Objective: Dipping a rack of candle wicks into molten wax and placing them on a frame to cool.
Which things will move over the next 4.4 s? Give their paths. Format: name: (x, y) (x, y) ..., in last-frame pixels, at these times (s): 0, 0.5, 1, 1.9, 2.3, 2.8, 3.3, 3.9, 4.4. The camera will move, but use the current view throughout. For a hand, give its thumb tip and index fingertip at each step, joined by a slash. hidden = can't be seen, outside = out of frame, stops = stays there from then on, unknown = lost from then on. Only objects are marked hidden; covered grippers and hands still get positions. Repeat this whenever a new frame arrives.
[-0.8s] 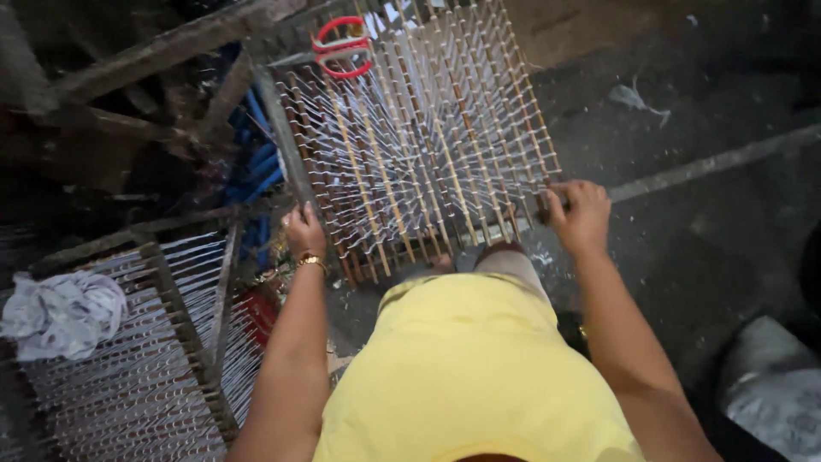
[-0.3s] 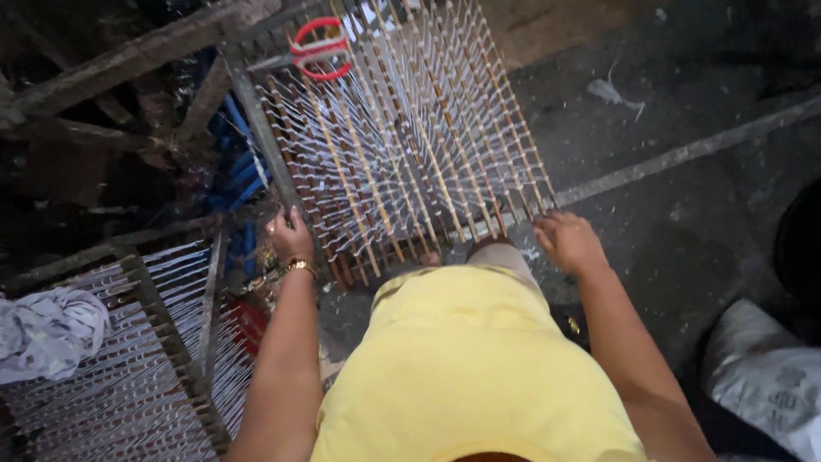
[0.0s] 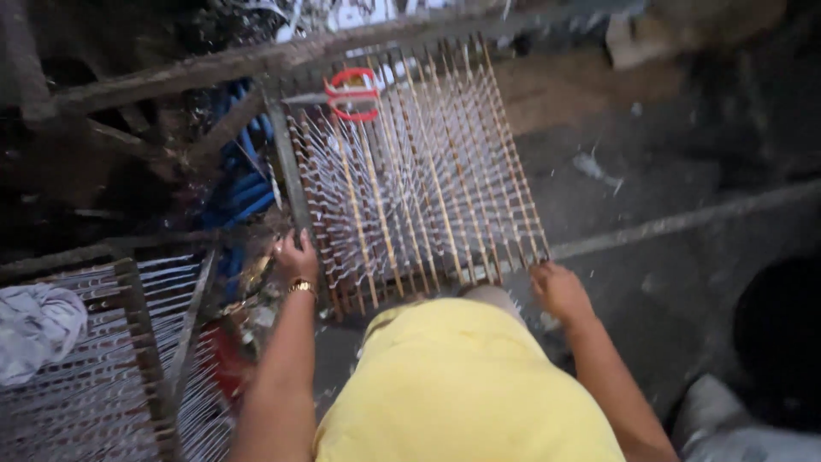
right hand: (531, 282)/(531, 274) (570, 202)/(566, 201) outside outside outside outside outside outside outside

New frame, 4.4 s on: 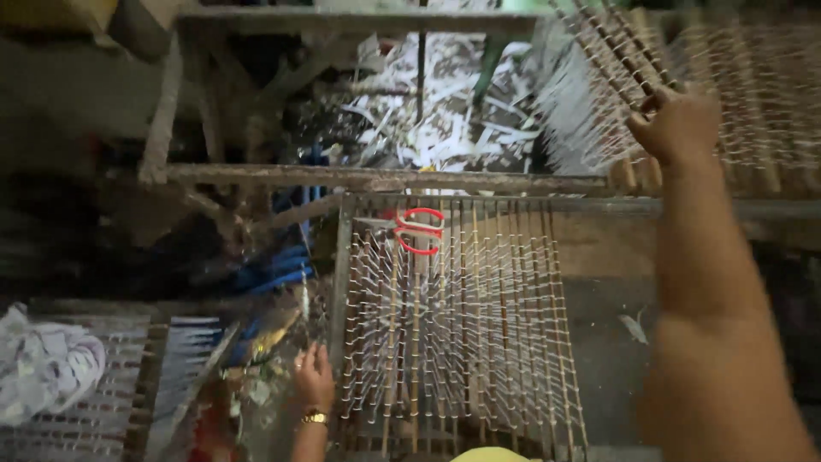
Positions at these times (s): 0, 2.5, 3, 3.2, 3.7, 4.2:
bunch of three wooden rods with white wicks: (623, 59) outside outside outside outside outside
thin wooden stick with white wax-coated tip: (305, 308) outside outside outside outside outside
left hand: (323, 348)/(316, 340) outside outside outside outside outside
right hand: (623, 113)/(643, 116) outside unknown

